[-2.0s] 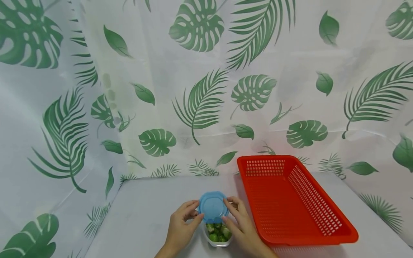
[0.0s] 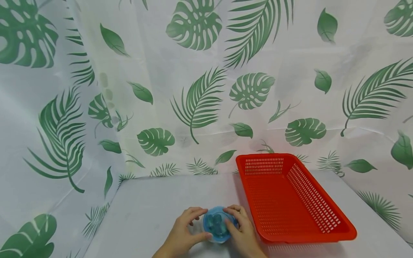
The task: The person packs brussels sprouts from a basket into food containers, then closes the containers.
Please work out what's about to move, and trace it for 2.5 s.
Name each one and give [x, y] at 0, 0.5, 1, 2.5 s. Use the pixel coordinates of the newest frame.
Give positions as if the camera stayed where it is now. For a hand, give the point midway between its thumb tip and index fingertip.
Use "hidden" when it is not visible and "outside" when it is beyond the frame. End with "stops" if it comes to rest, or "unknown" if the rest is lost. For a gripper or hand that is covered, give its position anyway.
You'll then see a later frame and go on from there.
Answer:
right hand: [230, 213] [225, 216] [222, 224] [224, 219]

